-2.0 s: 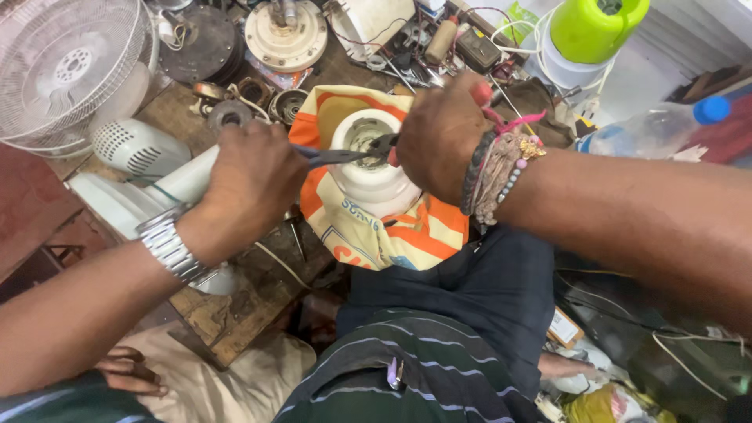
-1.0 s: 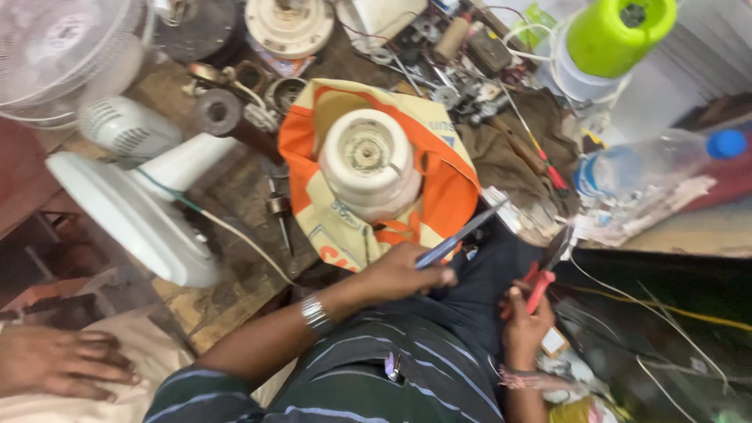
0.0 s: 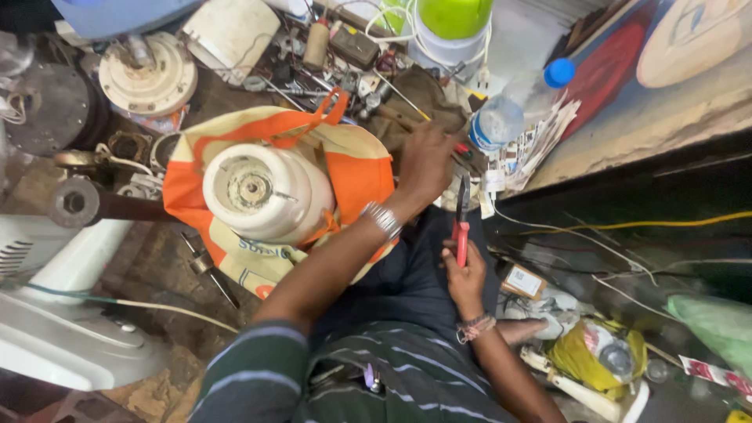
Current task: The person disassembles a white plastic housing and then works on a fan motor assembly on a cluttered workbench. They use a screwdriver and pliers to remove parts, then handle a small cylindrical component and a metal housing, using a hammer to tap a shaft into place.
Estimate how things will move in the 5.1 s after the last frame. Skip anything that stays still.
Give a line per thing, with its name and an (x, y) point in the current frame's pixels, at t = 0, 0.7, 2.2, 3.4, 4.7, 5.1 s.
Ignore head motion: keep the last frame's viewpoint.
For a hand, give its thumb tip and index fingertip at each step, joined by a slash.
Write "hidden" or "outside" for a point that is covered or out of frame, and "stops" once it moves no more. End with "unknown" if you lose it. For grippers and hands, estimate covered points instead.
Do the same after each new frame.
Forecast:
blue-handled long-nose pliers: (360, 145) (343, 125) stops
red-handled combination pliers: (462, 229) (476, 223) (651, 314) (623, 365) (570, 290) (593, 320)
long screwdriver with red and green handle: (428, 120) (434, 154) (264, 252) (311, 236) (307, 234) (318, 233)
left hand: (451, 154)/(454, 138) (525, 156)/(552, 136) (457, 199)/(432, 204) (431, 217)/(436, 207) (431, 216)/(434, 207) (429, 215)/(428, 210)
right hand: (445, 246)/(445, 238) (456, 241)/(458, 231) (609, 301)/(617, 292) (588, 328)/(630, 314) (505, 292)/(547, 266) (529, 299)/(584, 277)

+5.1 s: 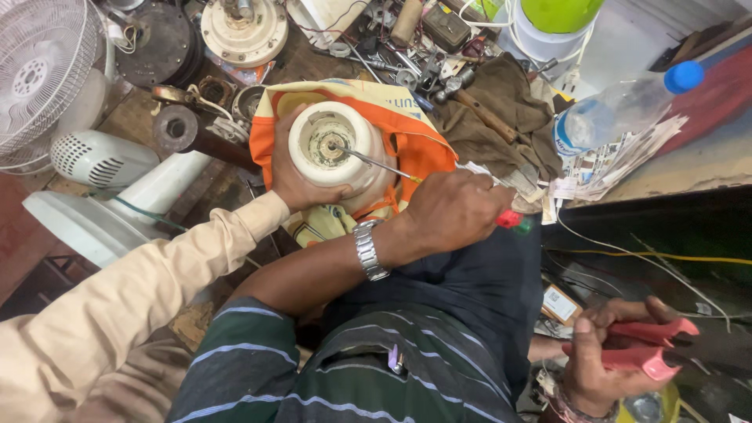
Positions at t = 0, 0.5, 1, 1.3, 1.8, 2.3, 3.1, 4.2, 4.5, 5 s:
red-handled combination pliers: (652, 349) (656, 343) (663, 343) (658, 354) (659, 361) (678, 388) (639, 373) (648, 392) (642, 398) outside
long screwdriver with red and green handle: (425, 183) (425, 179) (418, 188) (414, 196) (407, 192) (408, 190) (408, 195) (400, 199) stops
left hand: (494, 207)/(494, 201) (495, 201)/(499, 192) (496, 220)/(500, 204) (510, 227)/(487, 224) (500, 223)/(475, 223) (499, 221)/(472, 220) (500, 235)/(488, 223) (482, 241)/(470, 234) (469, 261)/(469, 253) (470, 255)/(470, 245)
right hand: (583, 314)/(650, 304) (586, 311)/(653, 301) (582, 313)/(651, 299) (578, 323)/(649, 306) (579, 332)/(653, 305) (601, 345)/(676, 334) (556, 337)/(623, 320) (572, 349)/(592, 340) (566, 364)/(625, 343) (571, 371)/(610, 360)

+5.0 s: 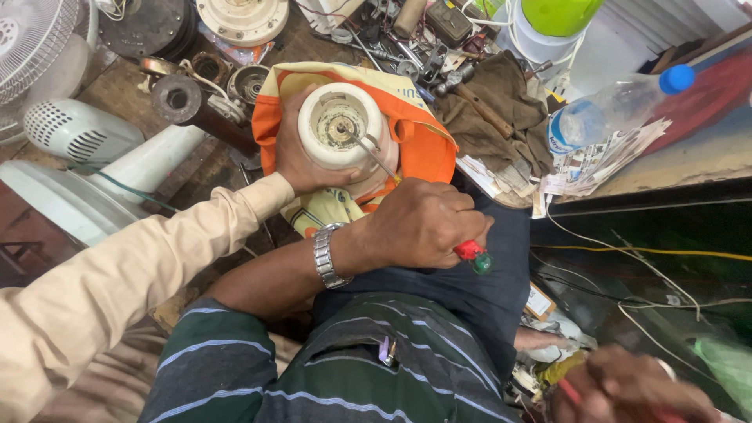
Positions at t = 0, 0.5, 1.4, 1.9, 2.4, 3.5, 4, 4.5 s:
red-handled combination pliers: (611, 405) (578, 340) (636, 395) (639, 393) (661, 398) (650, 351) (671, 361) (516, 243)
long screwdriver with red and green handle: (404, 187) (411, 188) (410, 185) (423, 171) (424, 168) (426, 170) (430, 166) (435, 167)
left hand: (473, 242)/(473, 232) (483, 239)/(479, 234) (481, 238)/(484, 224) (498, 200)/(496, 196) (501, 198)/(501, 192) (511, 202)/(505, 196) (512, 191)/(506, 188) (507, 175)/(500, 170)
right hand: (563, 354)/(600, 343) (517, 324)/(574, 298) (566, 363)/(639, 345) (562, 352)/(624, 340) (579, 360)/(659, 347) (568, 325)/(637, 302) (583, 325)/(657, 309) (498, 265)/(532, 228)

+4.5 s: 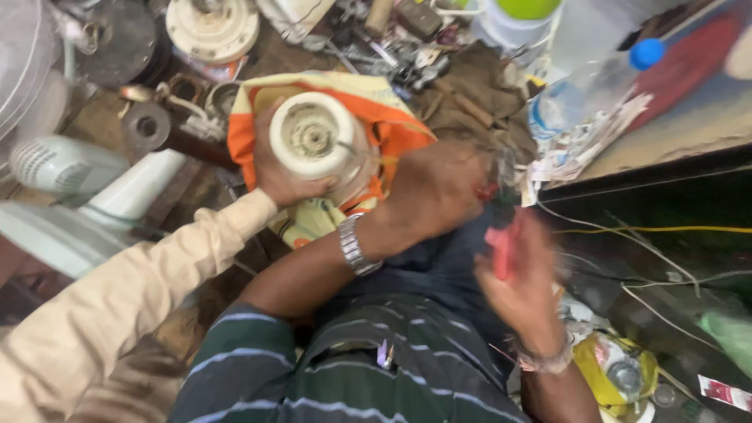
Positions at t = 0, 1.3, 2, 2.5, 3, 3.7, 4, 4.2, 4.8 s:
red-handled combination pliers: (503, 235) (615, 355) (586, 300) (508, 194) (365, 98) (352, 130) (351, 98) (344, 98) (345, 130)
long screwdriver with red and green handle: (411, 168) (390, 188) (420, 201) (419, 249) (438, 272) (413, 263) (409, 265) (412, 264) (413, 249)
left hand: (484, 169)/(476, 165) (468, 234)/(464, 223) (494, 250)/(490, 244) (347, 173)/(285, 91) (346, 180)/(292, 101) stops
right hand: (488, 258)/(517, 219) (537, 331)/(581, 300) (522, 298)/(576, 269) (511, 247)/(523, 184) (382, 101)/(378, 58) (374, 139)/(403, 128) (373, 102)/(373, 68) (372, 93)/(321, 24) (331, 146)/(373, 129)

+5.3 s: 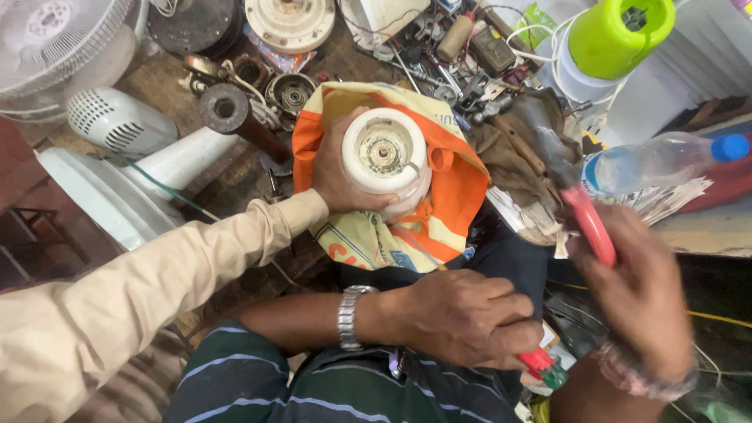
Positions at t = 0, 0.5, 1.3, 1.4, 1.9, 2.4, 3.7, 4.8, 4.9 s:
red-handled combination pliers: (576, 200) (638, 313) (414, 124) (410, 127) (451, 131) (664, 302) (560, 322) (621, 313) (574, 280)
long screwdriver with red and green handle: (452, 277) (476, 231) (398, 271) (398, 267) (486, 313) (462, 218) (502, 233) (494, 260) (491, 240)
left hand: (391, 197)/(358, 110) (387, 192)/(351, 108) (389, 197)/(356, 108) (390, 198)/(358, 110) (392, 195)/(357, 108) (443, 202)/(424, 135) (543, 276)/(515, 232) (516, 333)/(522, 316) (506, 295)/(513, 291)
right hand: (575, 251)/(570, 207) (589, 331)/(630, 311) (427, 136)/(425, 59) (428, 143)/(434, 78) (482, 159)/(463, 141) (605, 306)/(643, 290) (525, 309)/(592, 286) (573, 324)/(634, 303) (545, 315)/(590, 277)

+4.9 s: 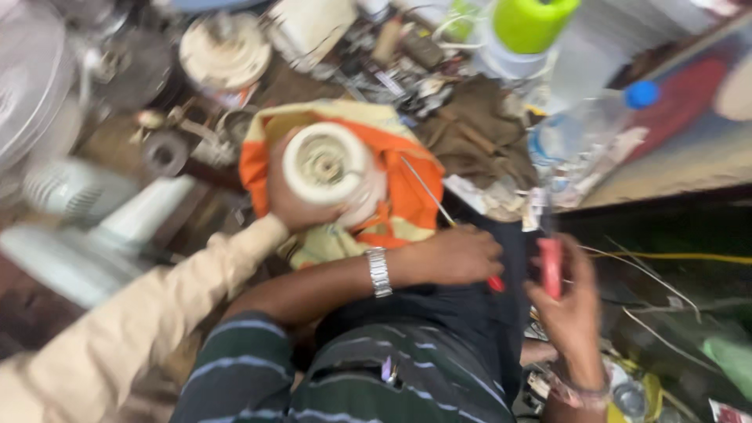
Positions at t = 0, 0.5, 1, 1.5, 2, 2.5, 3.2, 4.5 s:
red-handled combination pliers: (550, 249) (509, 155) (464, 107) (490, 127) stops
long screwdriver with red and green handle: (455, 227) (466, 127) (460, 113) (455, 101) stops
white plastic motor housing: (333, 172) (333, 172) (333, 172) (333, 172) (333, 172) (341, 176) (314, 167) hidden
orange and cream cloth bag: (345, 192) (345, 192) (345, 192) (345, 192) (345, 192) (350, 200) (352, 190) (499, 279)
left hand: (485, 277)/(491, 271) (499, 170)/(506, 164) (474, 252)/(475, 235) (448, 295)/(441, 287) (434, 299)/(428, 293) (345, 165)/(338, 144) (277, 133)/(259, 129) outside
right hand: (528, 289)/(562, 242) (505, 188)/(530, 142) (455, 132)/(455, 112) (341, 172)/(332, 166) (329, 141)/(352, 150) (416, 230)/(439, 203) (389, 242)/(423, 186) (553, 327)/(564, 298)

